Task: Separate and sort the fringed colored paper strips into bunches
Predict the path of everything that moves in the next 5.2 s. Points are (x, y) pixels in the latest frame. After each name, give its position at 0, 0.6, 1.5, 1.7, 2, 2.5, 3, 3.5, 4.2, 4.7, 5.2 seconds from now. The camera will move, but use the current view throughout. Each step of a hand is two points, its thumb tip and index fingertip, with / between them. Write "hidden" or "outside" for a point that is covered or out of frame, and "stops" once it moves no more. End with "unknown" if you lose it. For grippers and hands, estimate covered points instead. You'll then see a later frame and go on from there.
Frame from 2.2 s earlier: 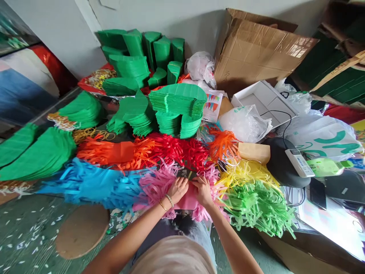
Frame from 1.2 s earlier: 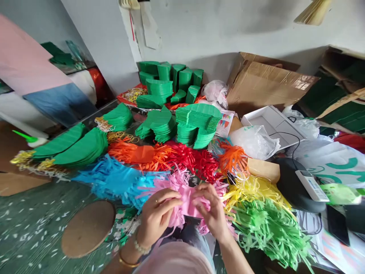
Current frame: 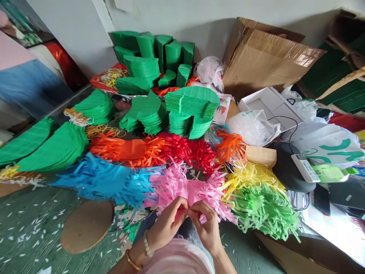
small pink fringed paper bunch: (188, 199) (183, 191) (191, 192) (191, 195) (195, 198) (195, 201) (195, 201) (196, 203) (199, 205) (202, 207) (201, 208)
left hand: (187, 212)/(190, 212) (174, 199)/(176, 204) (191, 192)/(191, 196) (192, 194)/(192, 198) (192, 197)/(193, 200) (193, 201)/(194, 204) (195, 202)/(194, 206) (192, 202)/(196, 202) (196, 204)/(199, 205) (199, 205)/(201, 206) (198, 209)/(202, 211)
right hand: (190, 211)/(188, 216) (195, 174)/(193, 174) (196, 192)/(193, 191) (195, 198)/(193, 195) (201, 198)/(199, 198) (200, 201)/(199, 201) (200, 203)/(199, 204) (202, 201)/(200, 201) (205, 203)/(203, 204) (206, 206)/(205, 205) (205, 209)/(203, 209)

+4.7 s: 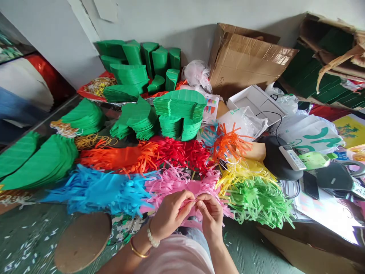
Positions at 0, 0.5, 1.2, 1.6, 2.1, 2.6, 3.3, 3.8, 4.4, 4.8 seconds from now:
left hand: (191, 202)/(194, 203) (191, 206)/(195, 207) (190, 205)/(193, 206) (190, 204)/(192, 204) (189, 206)/(190, 207) (189, 206)/(189, 207) (186, 207)/(189, 209) (188, 204)/(190, 205) (200, 201)/(201, 209) (194, 200)/(193, 205)
right hand: (198, 202)/(198, 202) (198, 206)/(196, 205) (198, 207)/(197, 205) (196, 206)/(196, 205) (195, 208)/(195, 209) (195, 208)/(194, 209) (193, 210)/(193, 209) (200, 208)/(193, 204) (201, 205)/(196, 204) (198, 204)/(193, 205)

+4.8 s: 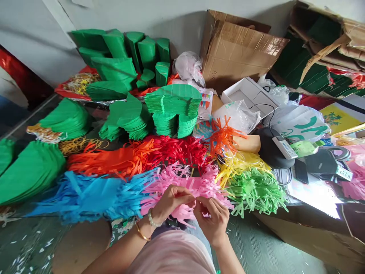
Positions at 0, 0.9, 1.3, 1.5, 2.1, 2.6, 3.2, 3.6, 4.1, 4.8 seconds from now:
small pink fringed paper bunch: (189, 202) (190, 173) (223, 137) stops
left hand: (196, 199)/(196, 204) (176, 183)/(178, 182) (191, 191)/(193, 194) (191, 196)/(195, 192) (155, 187)/(158, 173) (189, 205)/(197, 199) (184, 203)/(192, 191) (193, 206)/(195, 196) (191, 203)/(194, 200) (189, 195)/(193, 190)
right hand: (200, 202)/(195, 204) (203, 158)/(203, 160) (218, 146)/(219, 145) (197, 183)/(194, 179) (207, 193)/(203, 178) (204, 194)/(197, 186) (198, 208)/(189, 195) (202, 202)/(196, 202) (205, 193)/(206, 183) (200, 195)/(193, 190)

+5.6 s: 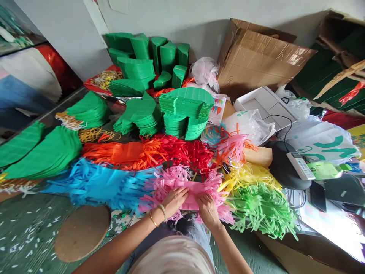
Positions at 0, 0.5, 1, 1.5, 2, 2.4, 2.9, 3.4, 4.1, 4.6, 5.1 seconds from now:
left hand: (183, 197)/(190, 196) (182, 184)/(183, 184) (181, 178)/(185, 175) (188, 195)/(195, 189) (185, 195)/(193, 189) (185, 188)/(189, 188) (181, 181)/(182, 182) (189, 190)/(196, 186) (188, 187)/(194, 185) (186, 180)/(186, 180) (185, 182)/(191, 183)
right hand: (200, 203)/(193, 199) (203, 186)/(201, 188) (204, 186)/(203, 188) (214, 189)/(211, 180) (200, 199)/(195, 188) (202, 191)/(199, 188) (202, 183)/(203, 186) (201, 183)/(203, 184) (196, 186)/(193, 185) (202, 183)/(198, 183) (199, 184)/(194, 183)

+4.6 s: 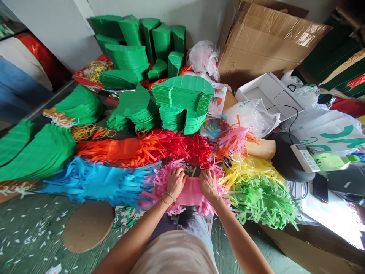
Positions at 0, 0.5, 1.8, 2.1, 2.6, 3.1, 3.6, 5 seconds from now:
small pink fringed paper bunch: hidden hidden (191, 187) (191, 188) (189, 180) (174, 198) (199, 215) (175, 190)
left hand: (186, 176)/(186, 176) (185, 178)/(191, 179) (184, 176)/(188, 177) (189, 180)/(191, 182) (186, 170)/(192, 166) (143, 183)/(149, 177) (191, 202)/(205, 199) (172, 204)/(173, 199)
right hand: (203, 178)/(199, 178) (200, 179)/(195, 178) (200, 176)/(196, 177) (195, 179)/(194, 182) (200, 181)/(198, 177) (207, 189)/(204, 169) (198, 215)/(196, 213) (191, 174)/(188, 172)

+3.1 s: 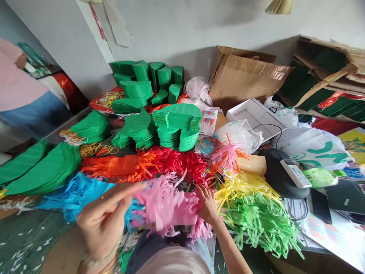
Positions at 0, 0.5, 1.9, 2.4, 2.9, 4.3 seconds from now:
small pink fringed paper bunch: (160, 202) (184, 222) (171, 204) (162, 221) (170, 225) (169, 229)
left hand: (136, 189)/(141, 183) (176, 211)/(188, 207) (161, 216)/(163, 213) (158, 211)/(160, 212) (167, 219)/(168, 223) (167, 226)/(168, 229)
right hand: (200, 206)/(198, 185) (181, 223)/(181, 223) (185, 190)/(182, 188) (165, 215)/(168, 213) (173, 221)/(172, 225) (173, 231)/(173, 229)

